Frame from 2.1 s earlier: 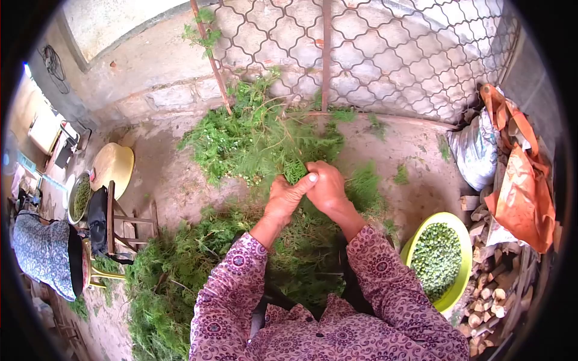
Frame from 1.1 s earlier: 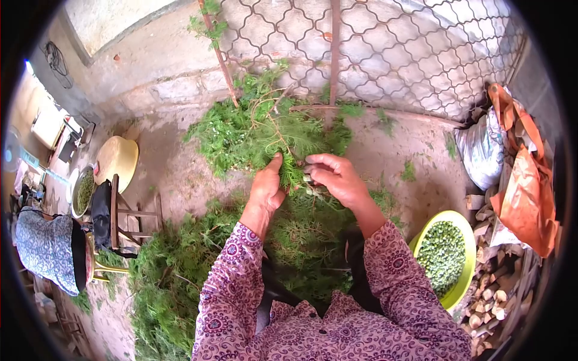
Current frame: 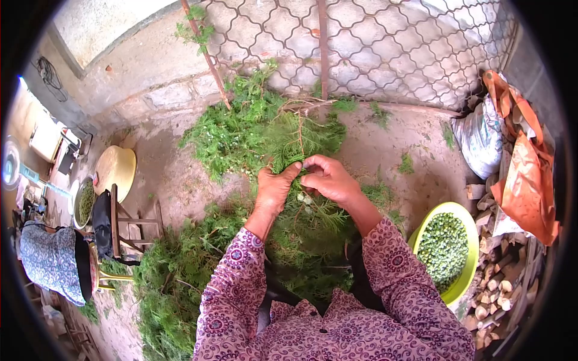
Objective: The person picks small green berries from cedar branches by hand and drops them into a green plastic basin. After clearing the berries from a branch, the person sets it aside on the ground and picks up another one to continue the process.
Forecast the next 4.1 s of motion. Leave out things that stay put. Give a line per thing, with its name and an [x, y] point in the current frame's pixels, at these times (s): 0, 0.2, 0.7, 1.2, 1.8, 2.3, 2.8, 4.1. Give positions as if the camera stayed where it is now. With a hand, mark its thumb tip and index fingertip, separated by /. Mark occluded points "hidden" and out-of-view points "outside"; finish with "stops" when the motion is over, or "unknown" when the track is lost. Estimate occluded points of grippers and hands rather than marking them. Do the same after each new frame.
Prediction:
large leafy cedar branch: [298, 158] [297, 158] [293, 162] [282, 160] [281, 160] [281, 160] [276, 159] [276, 158]
left hand: [300, 165]/[291, 161] [295, 164]/[292, 165] [291, 163]/[287, 156] [278, 160]/[274, 153] [279, 162]/[271, 153] [282, 161]/[274, 152] [275, 161]/[263, 152] [279, 161]/[266, 150]
right hand: [301, 181]/[302, 170] [295, 181]/[298, 168] [307, 169]/[302, 165] [308, 185]/[302, 179] [287, 201]/[303, 186] [296, 200]/[299, 195] [306, 197]/[302, 202] [293, 196]/[297, 199]

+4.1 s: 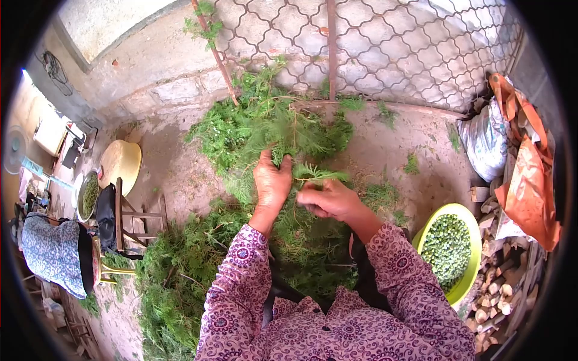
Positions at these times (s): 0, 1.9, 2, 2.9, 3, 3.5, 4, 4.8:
large leafy cedar branch: [285, 153] [283, 163] [285, 162] [296, 166] [297, 166] [302, 175] [267, 162] [301, 171]
left hand: [288, 156]/[275, 145] [266, 151]/[263, 147] [268, 151]/[266, 151] [290, 159]/[288, 156] [289, 160]/[288, 158] [292, 166]/[297, 167] [261, 165]/[275, 163] [291, 156]/[294, 170]
right hand: [302, 191]/[305, 195] [296, 210]/[292, 211] [303, 213]/[297, 196] [292, 197]/[295, 201] [296, 195]/[292, 198] [325, 186]/[307, 183] [307, 185]/[305, 190] [303, 204]/[294, 191]

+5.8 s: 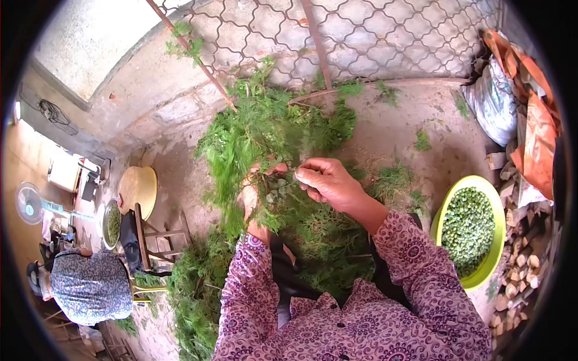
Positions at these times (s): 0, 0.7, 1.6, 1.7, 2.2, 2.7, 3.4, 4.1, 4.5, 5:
large leafy cedar branch: [257, 162] [260, 165] [267, 173] [267, 173] [270, 171] [267, 171] [276, 167] [278, 169] [270, 170] [276, 173]
handful of green berries: [304, 186] hidden [318, 168] [318, 169] [321, 163] [358, 142] [319, 165] [320, 212] [319, 190] [316, 198]
left hand: [258, 163]/[270, 159] [263, 170]/[272, 160] [291, 184]/[289, 190] [293, 177]/[296, 179] [294, 179]/[295, 179] [283, 169]/[277, 172] [288, 168]/[284, 164] [270, 169]/[284, 172] [253, 175]/[263, 168] [270, 179]/[277, 173]
right hand: [299, 173]/[299, 181] [286, 185]/[294, 194] [305, 180]/[307, 172] [305, 182]/[306, 174] [307, 170]/[310, 165] [352, 125]/[353, 124] [305, 173]/[303, 169] [308, 209]/[304, 216] [307, 174]/[306, 183] [297, 188]/[299, 186]

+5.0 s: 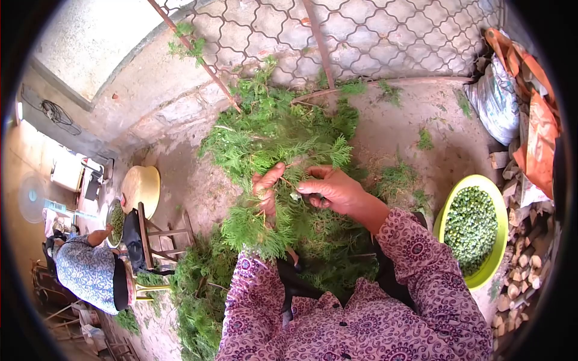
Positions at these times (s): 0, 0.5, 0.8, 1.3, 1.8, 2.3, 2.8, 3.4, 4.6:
large leafy cedar branch: [278, 171] [271, 167] [276, 164] [281, 165] [284, 184] [326, 243] [327, 258] [222, 303] hidden
handful of green berries: [318, 196] [321, 185] [332, 186] [354, 188] [376, 191] hidden hidden hidden hidden
left hand: [273, 178]/[279, 172] [266, 159]/[281, 161] [272, 166]/[283, 169] [277, 163]/[286, 167] [272, 191]/[290, 195] [299, 245]/[324, 240] [302, 268]/[310, 261] [203, 321]/[196, 316] [254, 272]/[246, 257]
right hand: [300, 186]/[301, 184] [313, 170]/[309, 178] [300, 185]/[304, 192] [299, 191]/[301, 196] [379, 198]/[372, 195] [473, 230]/[481, 226] [456, 247]/[457, 244] [452, 242]/[454, 239] [380, 253]/[385, 239]

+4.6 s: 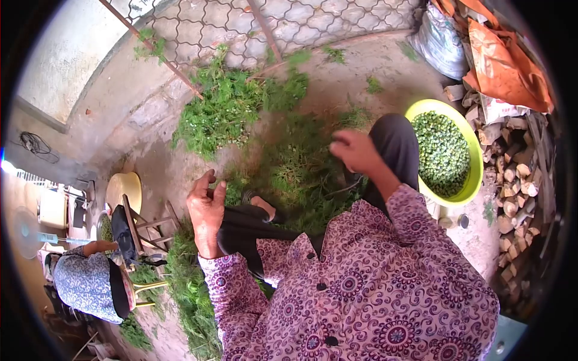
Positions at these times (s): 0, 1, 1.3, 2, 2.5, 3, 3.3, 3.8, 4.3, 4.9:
small cedar sprig: hidden hidden hidden hidden [303, 156] [261, 114] [255, 110] hidden hidden hidden
cedar twig with berries: hidden hidden hidden hidden hidden hidden hidden [226, 119] [237, 121] [250, 115]
forked leafy cedar sprig: hidden hidden hidden hidden hidden hidden hidden [199, 88] [211, 86] [236, 79]
left hand: [222, 185]/[212, 171] [238, 159]/[236, 147] [239, 163]/[236, 151] [237, 168]/[234, 154] [241, 162]/[238, 151] [264, 141]/[257, 124] [254, 132]/[254, 124] [208, 100]/[212, 102] [218, 104]/[221, 105] [240, 98]/[240, 99]
right hand: [333, 149]/[335, 139] [315, 194]/[317, 187] [332, 210]/[338, 209] [317, 169]/[323, 165] [309, 155]/[311, 153] [266, 113]/[266, 114] [252, 86]/[250, 92] [282, 64]/[278, 69] [266, 72]/[264, 77] [266, 72]/[262, 75]

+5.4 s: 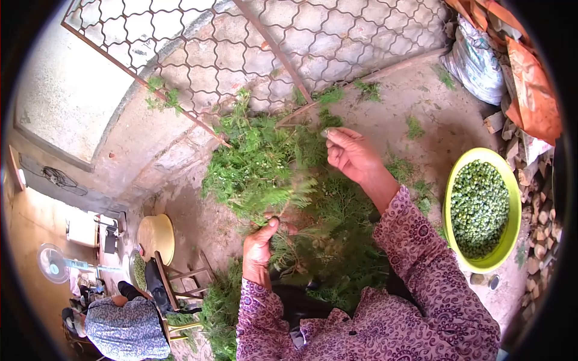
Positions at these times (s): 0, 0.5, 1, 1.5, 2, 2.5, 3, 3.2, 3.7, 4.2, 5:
cedar twig with berries: [287, 236] [282, 221] [280, 226] [283, 215] [272, 208] [265, 213] [255, 219] [254, 218] [253, 214] [250, 211] [258, 196]
forked leafy cedar sprig: [269, 195] [241, 182] [257, 191] [233, 180] [223, 185] [217, 187] [282, 184] [291, 176] [313, 165] [315, 159] hidden
a few green berries: [326, 134] [324, 147] [341, 148] hidden hidden hidden hidden hidden hidden hidden hidden
left hand: [275, 221]/[279, 214] [256, 202]/[266, 199] [259, 222]/[264, 214] [252, 204]/[261, 196] [238, 195]/[248, 187] [232, 199]/[241, 192] [225, 203]/[238, 194] [228, 204]/[235, 199] [237, 203]/[239, 199] [235, 203]/[237, 200] [274, 196]/[281, 188]
right hand: [332, 132]/[331, 134] [333, 140]/[327, 141] [339, 133]/[334, 136] [482, 140]/[461, 121] [339, 164]/[334, 160] [300, 218]/[293, 208] [301, 200]/[295, 197] [305, 188]/[305, 185] [325, 162]/[324, 158] [332, 160]/[329, 155] [280, 208]/[274, 196]

